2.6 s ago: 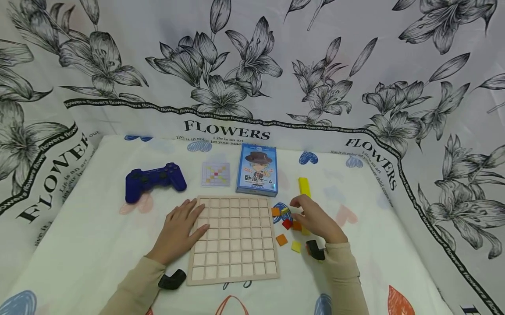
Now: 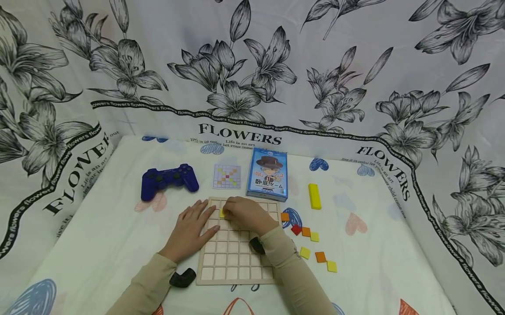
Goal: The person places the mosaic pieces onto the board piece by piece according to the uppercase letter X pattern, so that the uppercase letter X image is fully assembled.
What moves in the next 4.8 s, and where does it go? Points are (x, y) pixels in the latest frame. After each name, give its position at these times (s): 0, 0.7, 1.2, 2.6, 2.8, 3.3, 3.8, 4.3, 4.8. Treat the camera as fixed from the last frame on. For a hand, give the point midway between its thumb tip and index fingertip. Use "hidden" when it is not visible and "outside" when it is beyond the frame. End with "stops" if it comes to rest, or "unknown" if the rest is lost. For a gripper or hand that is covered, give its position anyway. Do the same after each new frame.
yellow square mosaic tile: (315, 236) (315, 236) (316, 235) (265, 215) stops
right hand: (218, 216) (301, 230) (310, 238) (261, 219) (259, 219) (260, 219) (301, 241) (322, 268) (330, 269)

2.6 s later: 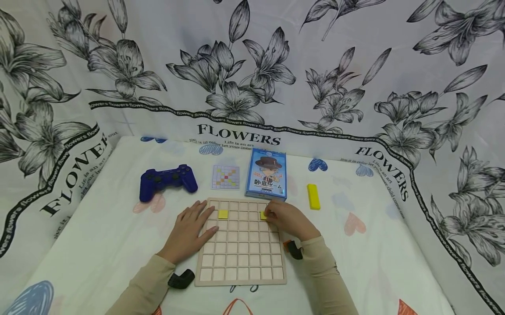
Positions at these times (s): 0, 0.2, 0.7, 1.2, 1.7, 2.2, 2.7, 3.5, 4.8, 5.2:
yellow square mosaic tile: (331, 266) (331, 266) (331, 266) (331, 266) (331, 266) (332, 266) (301, 238) (234, 224) stops
right hand: (260, 219) (258, 219) (259, 219) (300, 241) (321, 268) (329, 270) (297, 245) (231, 228) (283, 238) (313, 263)

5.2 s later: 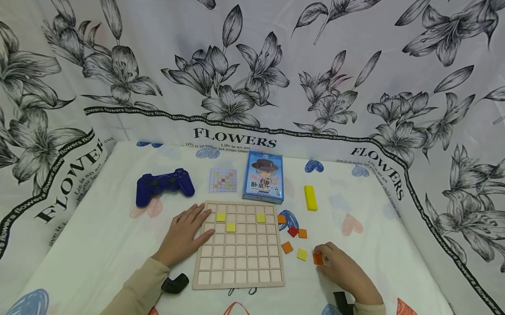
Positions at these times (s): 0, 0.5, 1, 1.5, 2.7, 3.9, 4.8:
orange square mosaic tile: (318, 259) (318, 259) (305, 238) (282, 224) (251, 227) stops
right hand: (310, 264) (314, 265) (301, 247) (277, 232) (247, 232) (279, 221) (278, 220)

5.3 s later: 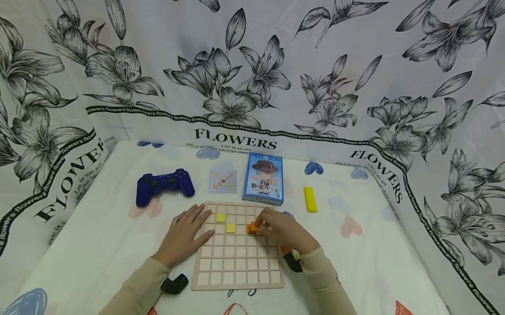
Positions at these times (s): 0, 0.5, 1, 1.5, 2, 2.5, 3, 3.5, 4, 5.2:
orange square mosaic tile: (255, 226) (242, 239) stops
orange square mosaic tile: (302, 235) (302, 235) (302, 235) (302, 235) (302, 234) (302, 234) (303, 233) (280, 229) (246, 241) (229, 251)
right hand: (251, 232) (237, 243) (235, 243) (243, 240) (291, 239) (296, 239) (297, 238) (274, 235) (241, 248) (223, 255)

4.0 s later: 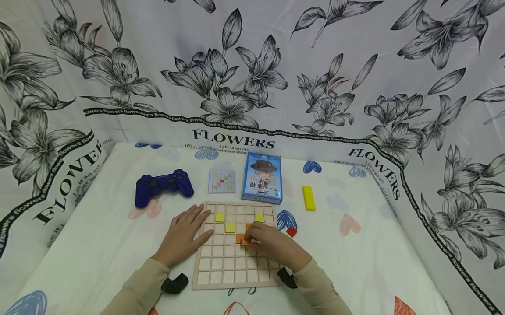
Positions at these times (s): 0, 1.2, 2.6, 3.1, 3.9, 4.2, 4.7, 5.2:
orange square mosaic tile: (245, 240) (229, 250) stops
red square mosaic tile: (292, 231) (292, 231) (291, 230) (288, 227) (256, 248) stops
right hand: (240, 247) (222, 255) (284, 234) (282, 233) (251, 254) (246, 256) (246, 255) (248, 252)

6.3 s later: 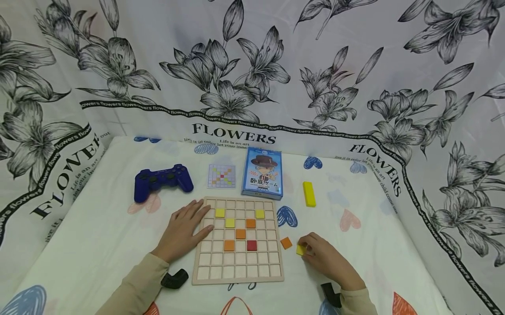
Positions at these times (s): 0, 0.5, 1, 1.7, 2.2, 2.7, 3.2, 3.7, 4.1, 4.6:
yellow square mosaic tile: (301, 249) (291, 246) (254, 249) (218, 259) stops
orange square mosaic tile: (286, 242) (286, 242) (286, 242) (286, 242) (286, 242) (286, 242) (287, 243) (287, 243) (285, 242) (275, 252)
right hand: (296, 253) (289, 253) (249, 255) (213, 262) (210, 262) (219, 258) (271, 243) (282, 244) (282, 246) (271, 258)

